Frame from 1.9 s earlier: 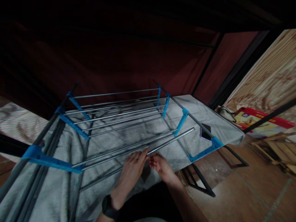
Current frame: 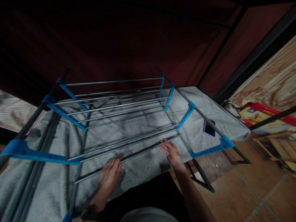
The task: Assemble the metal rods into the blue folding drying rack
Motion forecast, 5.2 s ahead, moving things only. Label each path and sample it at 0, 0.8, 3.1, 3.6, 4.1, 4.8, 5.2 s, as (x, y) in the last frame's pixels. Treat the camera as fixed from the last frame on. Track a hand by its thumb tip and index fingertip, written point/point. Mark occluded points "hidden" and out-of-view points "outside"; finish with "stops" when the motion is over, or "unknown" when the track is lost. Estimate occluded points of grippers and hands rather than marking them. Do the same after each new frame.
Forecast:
left hand: (121, 163)/(122, 160) (113, 168)/(118, 161) (115, 169)/(120, 162) (113, 170)/(120, 161) (122, 168)/(128, 161) (128, 164)/(132, 158) (128, 165)/(132, 160)
right hand: (165, 142)/(167, 144) (167, 143)/(168, 144) (166, 146)/(167, 145) (164, 148)/(166, 150) unknown

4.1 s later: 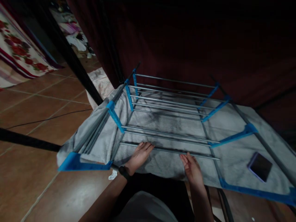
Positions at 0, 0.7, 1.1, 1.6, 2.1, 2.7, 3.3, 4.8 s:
gray metal rod: (166, 150) (163, 148) (162, 148) (162, 149) (161, 148) (158, 140) (166, 128) (160, 145)
left hand: (149, 151)/(154, 148) (154, 151)/(159, 148) (154, 152)/(158, 149) (155, 152)/(158, 149) (155, 151)/(159, 147) (155, 153)/(165, 150) (156, 152)/(163, 149) (145, 141)/(145, 142)

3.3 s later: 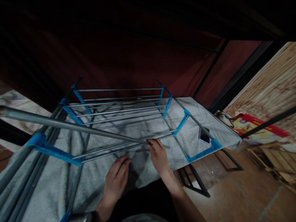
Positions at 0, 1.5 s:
gray metal rod: (129, 139) (132, 157)
left hand: (126, 167)/(132, 161) (114, 162)/(113, 163)
right hand: (149, 146)/(145, 141) (175, 147)/(177, 144)

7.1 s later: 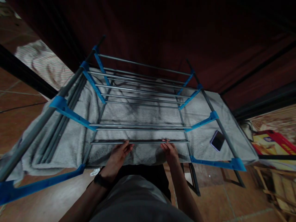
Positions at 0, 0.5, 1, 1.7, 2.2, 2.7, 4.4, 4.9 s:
left hand: (129, 143)/(128, 143) (134, 144)/(132, 143) (136, 143)/(135, 144) (139, 145)/(139, 146) (141, 147)/(144, 147) (138, 152)/(145, 147) (139, 152)/(143, 149) (134, 149)/(140, 147)

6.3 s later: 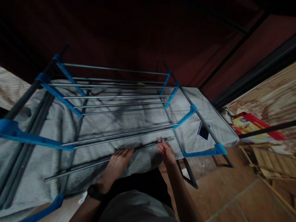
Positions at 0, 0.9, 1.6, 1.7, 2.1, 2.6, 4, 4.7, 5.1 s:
gray metal rod: (126, 153) (128, 150) (124, 154) (124, 154) (121, 147) (175, 113) (139, 142) (134, 150) (135, 149)
left hand: (127, 156)/(134, 151) (115, 158)/(123, 152) (111, 162)/(120, 156) (110, 164)/(120, 156) (114, 173)/(127, 166) (119, 167)/(126, 160) (93, 164)/(101, 154) (99, 163)/(103, 158) (100, 163)/(104, 156)
right hand: (162, 140)/(162, 141) (165, 139)/(164, 140) (149, 150)/(145, 144) (149, 150)/(143, 144) (155, 145)/(149, 140) (157, 138)/(154, 135) (152, 140)/(152, 137) (166, 140)/(168, 140) (169, 140)/(171, 141)

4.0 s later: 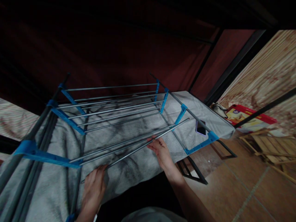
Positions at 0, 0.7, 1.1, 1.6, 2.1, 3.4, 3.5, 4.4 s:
gray metal rod: (142, 146) (139, 156) (139, 155) (139, 157) (138, 156) (135, 157) stops
left hand: (101, 176)/(107, 166) (107, 175)/(110, 170) (107, 175)/(110, 169) (108, 176)/(108, 172) (110, 176)/(111, 171) (113, 175)/(115, 167) stops
right hand: (153, 140)/(153, 139) (167, 141)/(169, 141) (170, 141)/(172, 141) (170, 140)/(173, 143) (169, 139)/(172, 143) (169, 140)/(171, 142) (169, 140)/(172, 142) (171, 138)/(173, 140)

